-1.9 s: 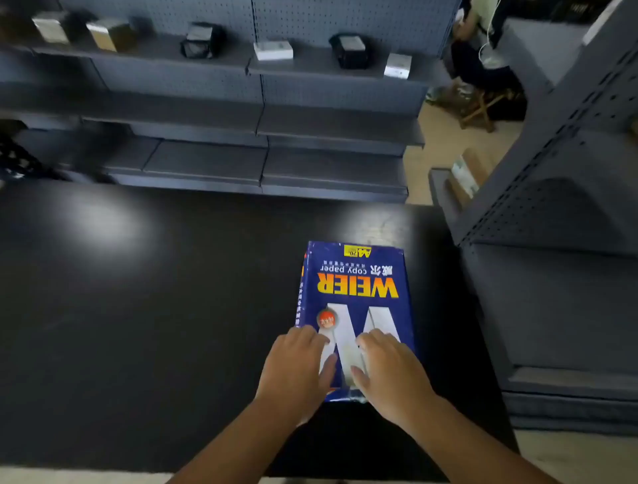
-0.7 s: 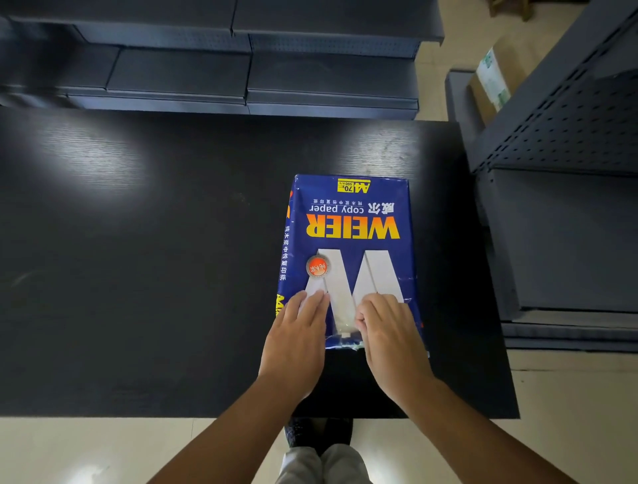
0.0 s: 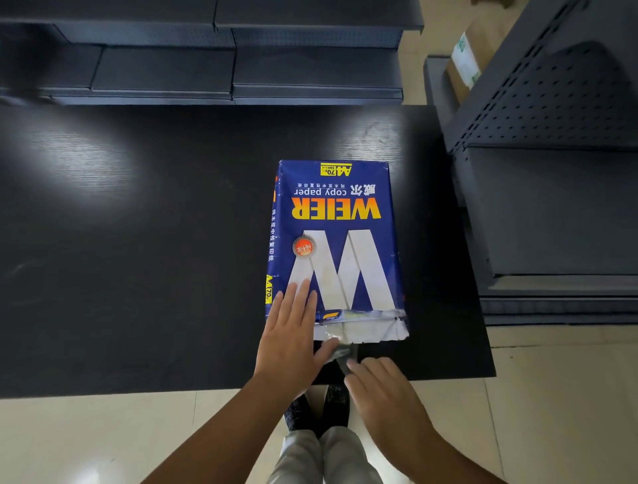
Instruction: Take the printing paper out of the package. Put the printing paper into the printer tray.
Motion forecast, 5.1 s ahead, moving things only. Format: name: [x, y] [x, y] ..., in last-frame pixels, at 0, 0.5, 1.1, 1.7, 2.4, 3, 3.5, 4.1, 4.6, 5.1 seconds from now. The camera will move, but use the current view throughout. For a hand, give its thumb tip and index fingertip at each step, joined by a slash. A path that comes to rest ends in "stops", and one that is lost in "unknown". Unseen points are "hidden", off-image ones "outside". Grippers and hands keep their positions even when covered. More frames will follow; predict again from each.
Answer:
stack of white printing paper: hidden hidden [354, 332] [344, 337] [334, 361] [352, 401] outside outside outside outside
left hand: [337, 335]/[314, 291] [337, 339]/[313, 292] [338, 338]/[313, 291] [313, 346]/[286, 305] [278, 358]/[270, 328] [293, 407]/[282, 372] outside outside unknown
right hand: [363, 391]/[356, 391] [385, 330]/[394, 310] [385, 318]/[391, 313] [396, 349]/[395, 314] [388, 343]/[391, 319] [418, 409]/[413, 366] outside/[450, 480] outside outside outside

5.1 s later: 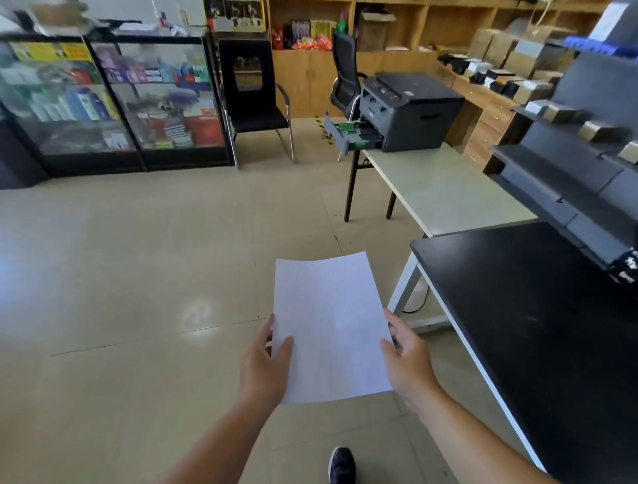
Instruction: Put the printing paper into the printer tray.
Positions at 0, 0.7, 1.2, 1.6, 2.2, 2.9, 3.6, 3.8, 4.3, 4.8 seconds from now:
stack of white printing paper: [329, 328] [316, 212] [286, 163] [282, 137] [278, 107] [300, 96] [337, 113] [342, 116] stops
left hand: [289, 339]/[276, 313] [288, 219]/[276, 206] [263, 167]/[253, 159] [262, 139]/[253, 133] [261, 111]/[254, 106] [286, 94]/[285, 92] [327, 107]/[330, 104] [332, 111]/[336, 109] [337, 114]/[344, 114] [337, 117]/[343, 118]
right hand: [388, 344]/[380, 308] [355, 218]/[349, 198] [319, 167]/[314, 152] [310, 141]/[305, 129] [301, 110]/[297, 100] [318, 104]/[317, 94] [346, 123]/[352, 119] [347, 125]/[354, 123] [346, 128]/[354, 128] [343, 127]/[351, 123]

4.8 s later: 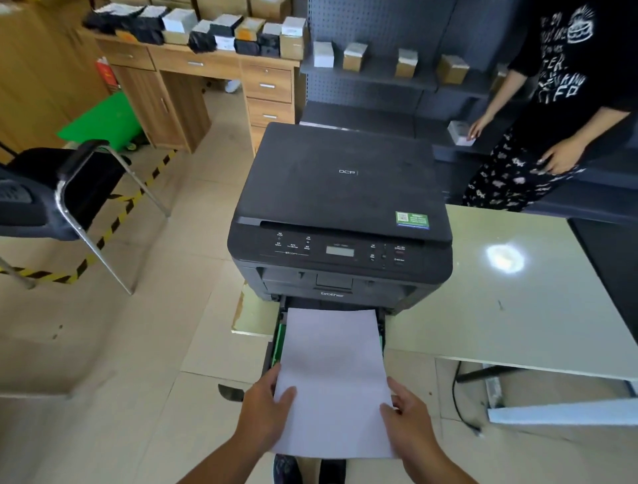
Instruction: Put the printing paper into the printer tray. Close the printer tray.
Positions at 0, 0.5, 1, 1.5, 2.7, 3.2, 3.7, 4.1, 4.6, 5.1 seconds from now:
stack of white printing paper: [333, 381] [331, 352] [331, 331] stops
left hand: [293, 388]/[288, 362] [288, 363]/[283, 346] [282, 364]/[284, 348] [272, 356]/[273, 346] [280, 350]/[281, 338] [273, 364]/[286, 331] [273, 359]/[287, 336] [291, 356]/[291, 341] [313, 432]/[292, 447] [307, 410]/[305, 406]
right hand: [391, 414]/[378, 379] [381, 379]/[376, 351] [375, 343]/[374, 319] [374, 349]/[390, 333] [377, 364]/[377, 367] [377, 359]/[378, 369] [378, 360]/[378, 369] [372, 358]/[378, 370] [334, 421]/[356, 436] [345, 416]/[350, 420]

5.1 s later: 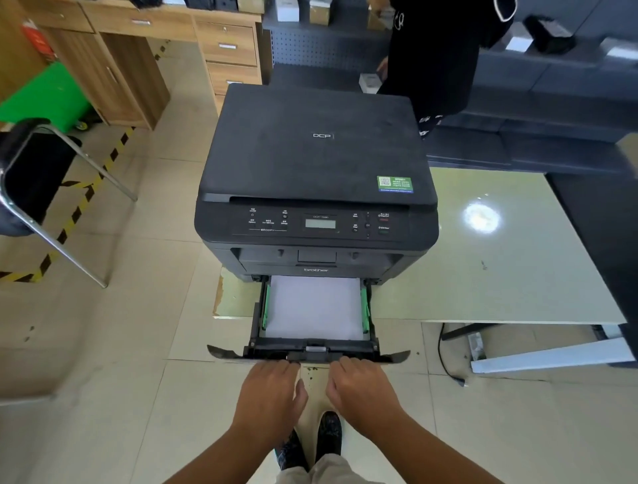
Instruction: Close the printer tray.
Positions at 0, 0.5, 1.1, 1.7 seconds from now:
black printer paper tray: [314, 324] [314, 289] [313, 288] [314, 278]
left hand: [299, 389]/[296, 385] [303, 333]/[301, 304] [305, 319]/[307, 299] [300, 310]/[294, 282]
right hand: [338, 390]/[343, 393] [336, 323]/[338, 293] [337, 323]/[339, 298] [338, 309]/[340, 276]

